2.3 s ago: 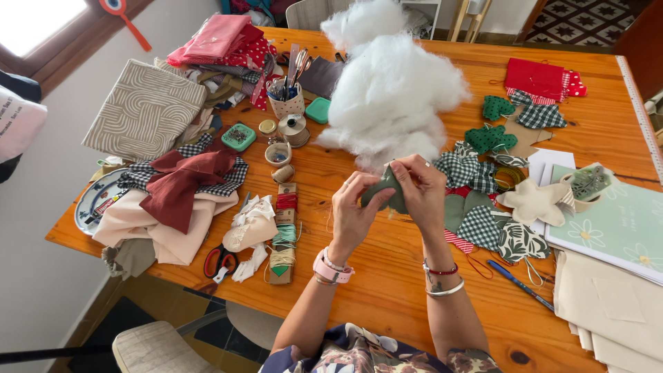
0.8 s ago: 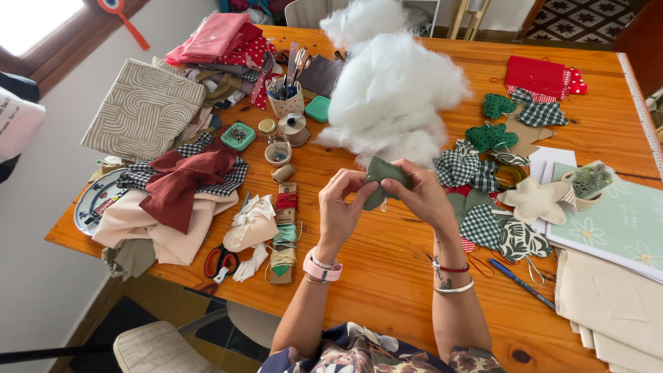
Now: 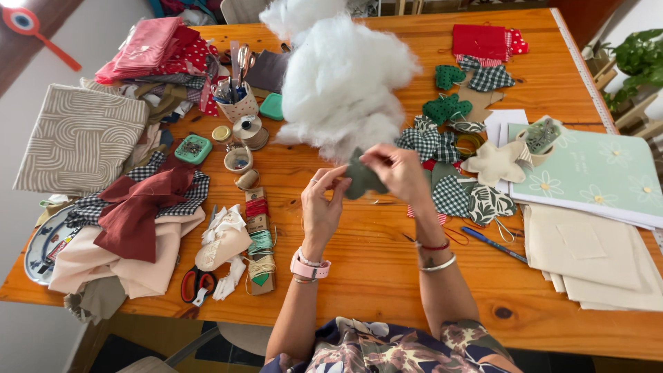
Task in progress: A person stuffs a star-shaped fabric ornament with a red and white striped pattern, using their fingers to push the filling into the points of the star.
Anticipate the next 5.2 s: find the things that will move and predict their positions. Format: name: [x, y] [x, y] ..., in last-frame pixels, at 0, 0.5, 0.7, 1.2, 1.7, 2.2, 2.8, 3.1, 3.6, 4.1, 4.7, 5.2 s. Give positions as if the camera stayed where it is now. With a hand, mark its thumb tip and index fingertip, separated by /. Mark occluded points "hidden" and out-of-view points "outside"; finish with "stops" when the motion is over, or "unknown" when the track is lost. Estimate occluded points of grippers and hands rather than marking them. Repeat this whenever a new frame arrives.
plain sage-green fabric ornament: [363, 175] [452, 169] stops
cream fabric star ornament: [496, 163] [496, 149] [500, 160] stops
green gingham fabric heart ornament: [452, 196] [452, 196] [452, 196] [413, 183] [353, 176] [336, 170] [342, 181] [340, 180] [331, 173] [342, 182] [354, 150] [358, 164]
left hand: [347, 175]/[347, 169] [395, 204]/[398, 202] [389, 203]/[391, 202] [395, 202]/[376, 164] [345, 174]/[342, 166] [329, 168]/[329, 165] [335, 169]/[336, 166] [334, 171]/[336, 169] [336, 174]/[338, 172] [331, 184]/[342, 177] [345, 148]/[353, 140] [353, 161]/[357, 151]
right hand: [367, 156]/[366, 156] [484, 156]/[497, 148] [448, 189]/[448, 172] [411, 177]/[407, 170] [357, 177]/[363, 153] [350, 157]/[359, 151] [340, 171]/[338, 167] [340, 173]/[338, 162] [338, 176]/[339, 164] [345, 173]/[343, 165] [343, 146]/[348, 138] [396, 84]/[397, 85]

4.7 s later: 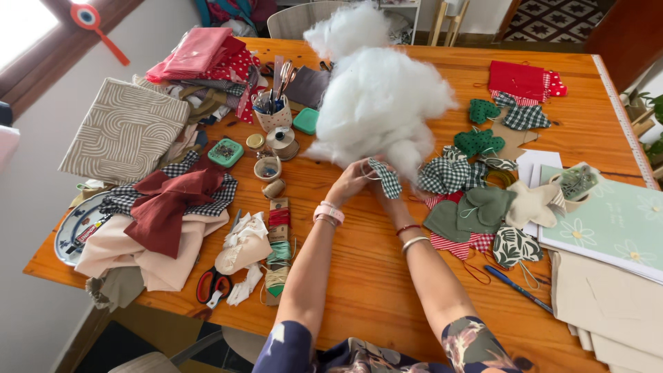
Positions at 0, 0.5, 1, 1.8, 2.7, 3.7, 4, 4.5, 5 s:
green gingham fabric heart ornament: [385, 178] [385, 191] [336, 207] [387, 233] [378, 227] [386, 216] [390, 220] [393, 213] [397, 213]
tuft of white stuffing: hidden [413, 149] [388, 161] [397, 171] [373, 184] [376, 186] [374, 187] [369, 191] [366, 191]
left hand: [375, 175]/[384, 167] [379, 187]/[384, 177] [334, 191]/[342, 190] [376, 218]/[384, 216] [370, 207]/[364, 206] [381, 209]/[370, 182] [379, 206]/[371, 208] [385, 203]/[377, 202] [385, 207]/[380, 211]
right hand: [370, 170]/[375, 163] [435, 120]/[436, 121] [422, 134]/[410, 139] [407, 199]/[409, 168] [377, 211]/[377, 206] [386, 195]/[388, 199] [388, 198]/[389, 202] [391, 194]/[391, 197] [380, 199]/[390, 192]

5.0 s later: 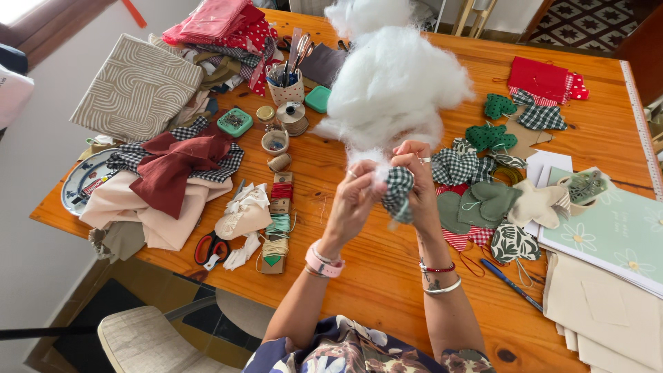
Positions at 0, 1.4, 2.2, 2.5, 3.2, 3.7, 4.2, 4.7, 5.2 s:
green gingham fabric heart ornament: [398, 191] [393, 188] [402, 186] [401, 186] [400, 188] [356, 158] [381, 162] [413, 202] [397, 199]
tuft of white stuffing: [369, 165] [366, 165] [366, 165] [366, 165] [366, 165] [384, 183] [375, 191] [438, 117] [402, 135]
left hand: [387, 184]/[381, 188] [379, 180]/[373, 188] [396, 193]/[390, 188] [404, 199]/[395, 190] [407, 207]/[393, 207] [361, 184]/[365, 176] [376, 172]/[381, 174] [399, 205]/[390, 206] [386, 192]/[389, 195]
right hand: [382, 175]/[393, 170] [393, 162]/[388, 167] [400, 158]/[393, 162] [396, 163]/[391, 169] [400, 169]/[398, 172] [384, 176]/[376, 157] [387, 196]/[373, 197] [444, 164]/[439, 126] [405, 185]/[405, 147]

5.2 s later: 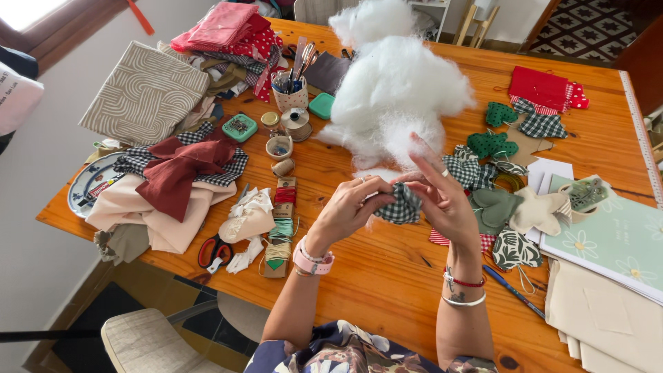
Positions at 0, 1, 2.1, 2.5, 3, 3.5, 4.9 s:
green gingham fabric heart ornament: [400, 204] [400, 211] [404, 210] [399, 213] [402, 193] [399, 191] [386, 177]
tuft of white stuffing: [406, 141] [386, 173] [388, 183] [382, 189] [389, 182] [372, 177] [421, 170]
left hand: [390, 197]/[392, 200] [396, 200]/[383, 189] [391, 204]/[391, 205] [396, 216]/[391, 218] [402, 199]/[389, 194] [404, 203]/[397, 182] [388, 174]/[383, 174]
right hand: [408, 190]/[409, 153] [404, 185]/[401, 184] [407, 179]/[399, 186] [401, 179]/[400, 185] [408, 169]/[404, 177] [402, 167]/[401, 171] [438, 169]/[435, 168]

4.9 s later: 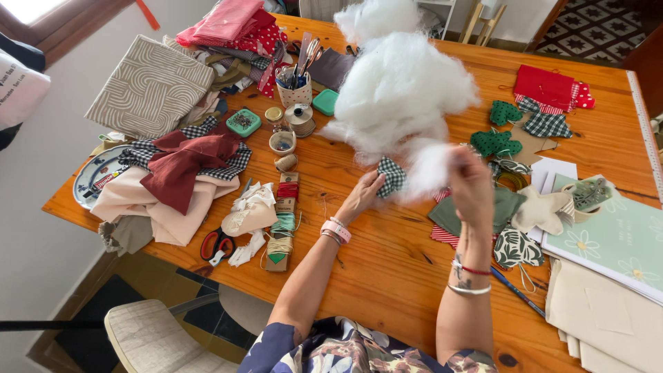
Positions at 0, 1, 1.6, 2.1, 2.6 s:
green gingham fabric heart ornament: [390, 176] [394, 196] [400, 200] [406, 209] [404, 190]
tuft of white stuffing: [425, 169] [389, 151] [382, 178] [392, 186] [386, 193]
left hand: [391, 173]/[386, 173] [388, 176]/[382, 173] [391, 191]/[382, 170] [395, 201]/[399, 199] [412, 199]/[400, 209]
right hand: [442, 168]/[439, 168] [395, 183]/[397, 172] [397, 171]/[397, 170] [411, 166]/[404, 175] [404, 165]/[404, 173]

